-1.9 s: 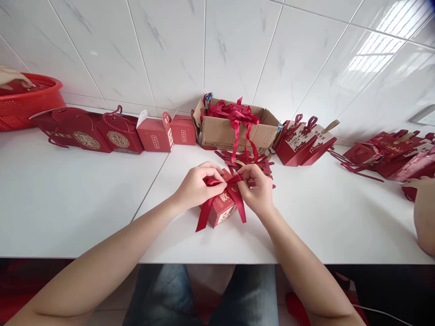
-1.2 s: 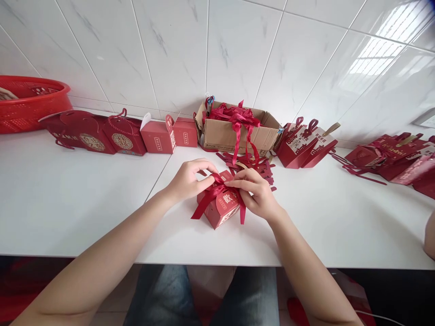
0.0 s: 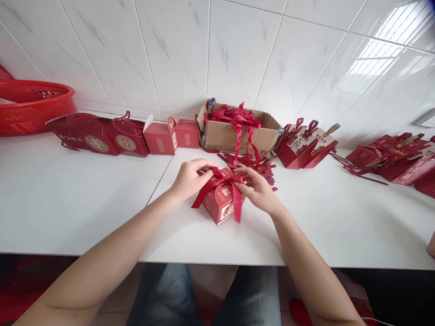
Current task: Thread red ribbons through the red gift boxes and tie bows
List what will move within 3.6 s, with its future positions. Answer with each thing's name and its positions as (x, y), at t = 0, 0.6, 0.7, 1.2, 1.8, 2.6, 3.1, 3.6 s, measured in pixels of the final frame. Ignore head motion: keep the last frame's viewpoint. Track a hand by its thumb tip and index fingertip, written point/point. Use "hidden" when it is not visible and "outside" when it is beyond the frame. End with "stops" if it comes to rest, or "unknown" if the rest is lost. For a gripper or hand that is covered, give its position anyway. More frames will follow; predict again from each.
red gift box with ribbon bow: (222, 197) (219, 197) (217, 195) (226, 176) (297, 154) (293, 158) stops
red gift box with rounded flaps: (160, 138) (160, 138) (160, 138) (160, 138) (160, 138) (160, 138) (159, 135) (164, 122)
left hand: (213, 172)/(219, 169) (213, 172)/(216, 166) (210, 173)/(218, 163) (200, 154)/(206, 151) (204, 159)/(205, 159) (188, 160)/(181, 147) (174, 146)/(143, 136) (185, 141)/(144, 121)
right hand: (235, 183)/(233, 173) (230, 216)/(229, 164) (228, 214)/(228, 164) (233, 196)/(244, 157) (286, 162)/(320, 148) (283, 172)/(288, 168) (282, 174)/(283, 168) (282, 174)/(284, 169)

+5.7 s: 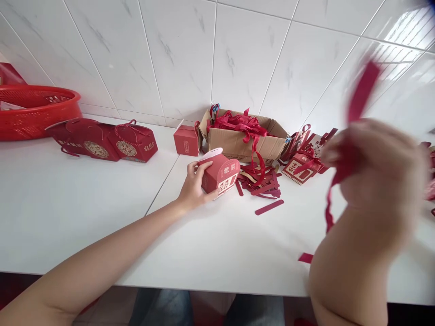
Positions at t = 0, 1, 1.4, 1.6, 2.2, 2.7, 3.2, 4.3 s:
red satin ribbon: (347, 158) (251, 179) (248, 180) (247, 178) (251, 187) (245, 182) (244, 183) (240, 182)
left hand: (219, 192)/(212, 163) (218, 190)/(211, 162) (219, 190)/(212, 162) (219, 190)/(212, 162) (220, 196)/(218, 166) (221, 200)/(221, 169) stops
right hand: (319, 135)/(310, 148) (243, 172)/(257, 179) (238, 169)/(250, 180) (234, 165)/(247, 178) (233, 171)/(243, 172) (235, 170)/(231, 173) (238, 165)/(234, 169) (235, 165)/(231, 172)

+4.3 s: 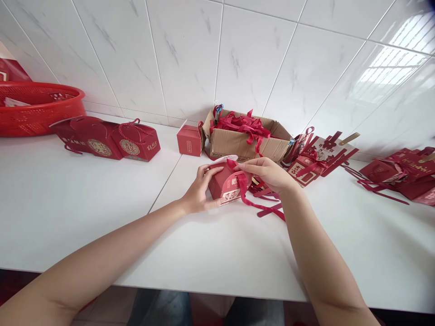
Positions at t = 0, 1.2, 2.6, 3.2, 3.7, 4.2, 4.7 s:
red gift box with rounded flaps: (226, 182) (227, 182) (227, 182) (229, 184) (228, 184) (231, 186) (234, 193)
left hand: (224, 200)/(224, 169) (225, 202)/(224, 169) (225, 203)/(224, 169) (225, 205)/(225, 171) (225, 205)/(226, 171) (225, 208)/(227, 173) (223, 212)/(231, 176)
right hand: (238, 166)/(234, 172) (244, 165)/(239, 170) (243, 165)/(237, 169) (238, 164)/(234, 169) (238, 165)/(232, 169) (236, 165)/(240, 164) (244, 151)/(234, 162)

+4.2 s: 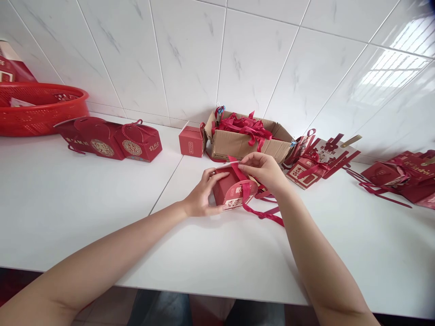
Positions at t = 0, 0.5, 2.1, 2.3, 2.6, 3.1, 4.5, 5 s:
red gift box with rounded flaps: (232, 187) (236, 194) (222, 200) (222, 200) (222, 200) (223, 202) (221, 217) (221, 218)
red satin ribbon: (245, 187) (246, 190) (240, 187) (240, 187) (240, 188) (229, 179) (251, 169) (252, 166)
left hand: (226, 209)/(229, 174) (224, 213)/(233, 178) (198, 179)/(192, 188) (199, 201)/(193, 210) (199, 216)/(193, 209) (165, 171)/(166, 162) (220, 60)/(219, 62) (219, 53)/(212, 53)
right hand: (238, 166)/(242, 165) (246, 152)/(236, 163) (334, 138)/(329, 143) (282, 192)/(293, 196) (253, 214)/(249, 202) (282, 192)/(272, 179) (284, 104)/(280, 107) (281, 102)/(276, 110)

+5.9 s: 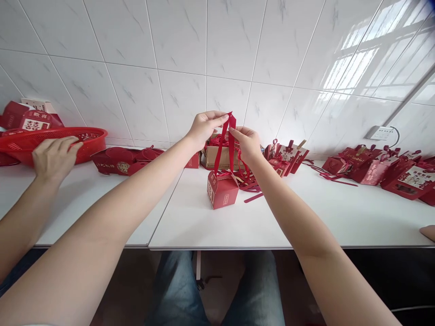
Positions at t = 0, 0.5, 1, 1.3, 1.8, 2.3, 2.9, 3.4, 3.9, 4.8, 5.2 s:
red satin ribbon: (230, 145) (228, 140) (227, 138) (228, 135) (230, 147) (228, 148) (228, 159) (226, 178) (223, 176) (223, 182) (222, 183)
left hand: (230, 116)/(229, 117) (233, 120)/(233, 119) (231, 122)/(226, 115) (230, 122)/(221, 123) (232, 149)/(226, 148) (234, 131)/(230, 136) (212, 141)/(210, 144) (194, 164)/(189, 161) (218, 176)/(221, 175) (216, 180)/(215, 183) (214, 181)/(212, 184)
right hand: (229, 127)/(229, 132) (228, 132)/(226, 133) (219, 124)/(231, 140) (223, 123)/(225, 134) (226, 134)/(227, 138) (231, 138)/(222, 141) (249, 166)/(245, 168) (270, 185)/(268, 187) (229, 179)/(227, 176) (230, 184)/(229, 185) (233, 184)/(233, 186)

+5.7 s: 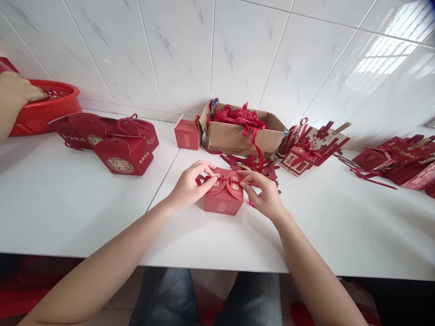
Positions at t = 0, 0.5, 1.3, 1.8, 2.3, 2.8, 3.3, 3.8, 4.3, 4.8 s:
red gift box with rounded flaps: (224, 194) (222, 194) (223, 195) (222, 195) (223, 195) (225, 196) (225, 196) (224, 196) (229, 200) (231, 201)
red satin ribbon: (228, 179) (227, 180) (228, 183) (228, 183) (228, 181) (231, 184) (233, 183) (236, 184) (242, 178) (242, 178)
left hand: (216, 178)/(213, 181) (218, 178)/(214, 180) (221, 181)/(215, 184) (222, 181)/(216, 184) (222, 179)/(213, 183) (221, 180)/(213, 186) (221, 180)/(212, 185) (220, 179)/(212, 185) (226, 184)/(217, 189) (245, 172)/(240, 167)
right hand: (243, 183)/(242, 187) (229, 197)/(242, 193) (229, 196)/(242, 189) (227, 197)/(241, 190) (238, 188)/(241, 190) (245, 185)/(248, 189) (249, 174)/(245, 191) (247, 188)/(250, 196) (246, 184)/(239, 179) (242, 184)/(238, 172)

